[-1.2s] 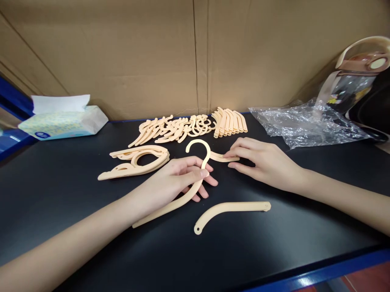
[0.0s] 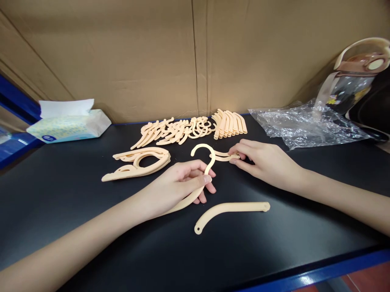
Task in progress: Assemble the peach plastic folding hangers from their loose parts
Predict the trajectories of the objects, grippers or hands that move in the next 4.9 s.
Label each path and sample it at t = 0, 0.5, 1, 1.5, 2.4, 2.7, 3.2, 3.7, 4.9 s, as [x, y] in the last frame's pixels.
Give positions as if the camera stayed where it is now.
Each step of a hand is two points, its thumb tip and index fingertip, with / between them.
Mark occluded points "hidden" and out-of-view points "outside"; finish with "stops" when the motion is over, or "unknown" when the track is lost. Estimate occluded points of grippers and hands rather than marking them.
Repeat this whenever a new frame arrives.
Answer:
small notched peach hanger extension: [233, 157] [232, 162] [234, 165] [234, 166] [234, 167] [231, 171] [229, 170] [235, 172] [230, 163]
right hand: [233, 159]/[231, 157] [232, 160]/[231, 163] [231, 165]/[232, 166] [230, 167]/[234, 169] [229, 169]/[233, 169] [230, 176]/[226, 174] [232, 172]/[218, 169] [229, 180]/[227, 173] [232, 163]/[221, 161]

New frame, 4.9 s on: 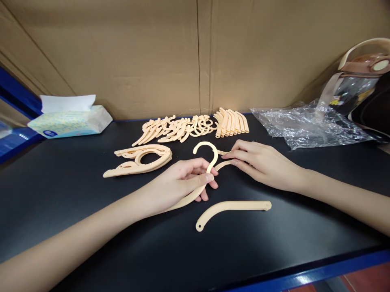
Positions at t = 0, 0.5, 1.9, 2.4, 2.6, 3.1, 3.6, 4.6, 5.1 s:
curved peach hanger arm with pivot hole: [232, 205] [232, 205] [232, 205] [232, 205] [232, 205] [232, 205] [231, 205] [231, 193] [232, 190]
right hand: [233, 161]/[222, 159] [231, 167]/[222, 163] [231, 173]/[221, 170] [232, 174]/[221, 171] [232, 174]/[221, 171] [232, 182]/[220, 175] [231, 216]/[225, 194] [229, 190]/[227, 190] [227, 197]/[229, 191]

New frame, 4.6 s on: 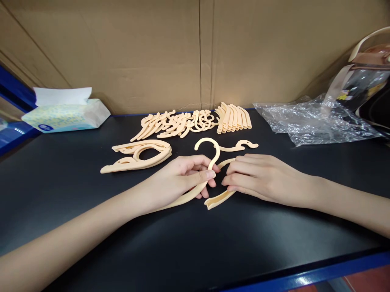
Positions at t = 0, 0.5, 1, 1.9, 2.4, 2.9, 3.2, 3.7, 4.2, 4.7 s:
curved peach hanger arm with pivot hole: [232, 191] [234, 187] [236, 178] [244, 175] stops
right hand: [230, 188]/[229, 187] [228, 195]/[231, 189] [232, 186]/[227, 181] [233, 183]/[228, 175] [232, 184]/[224, 176] stops

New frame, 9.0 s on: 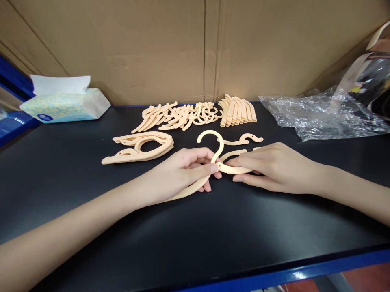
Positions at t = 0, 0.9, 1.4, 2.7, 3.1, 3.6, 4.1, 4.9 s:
right hand: [237, 178]/[225, 169] [238, 178]/[225, 169] [237, 175]/[227, 167] [246, 170]/[228, 170] [242, 173]/[227, 170] [247, 171]/[228, 171] [253, 169]/[230, 172] [241, 175]/[225, 172]

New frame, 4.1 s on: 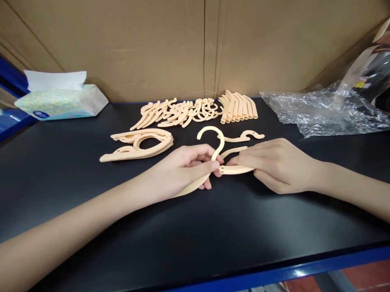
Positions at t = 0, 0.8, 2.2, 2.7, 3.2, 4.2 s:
curved peach hanger arm with pivot hole: [250, 169] [250, 169] [251, 163] [246, 163] stops
right hand: [254, 166]/[231, 170] [242, 172]/[226, 170] [238, 169]/[237, 166] [240, 165]/[232, 165] stops

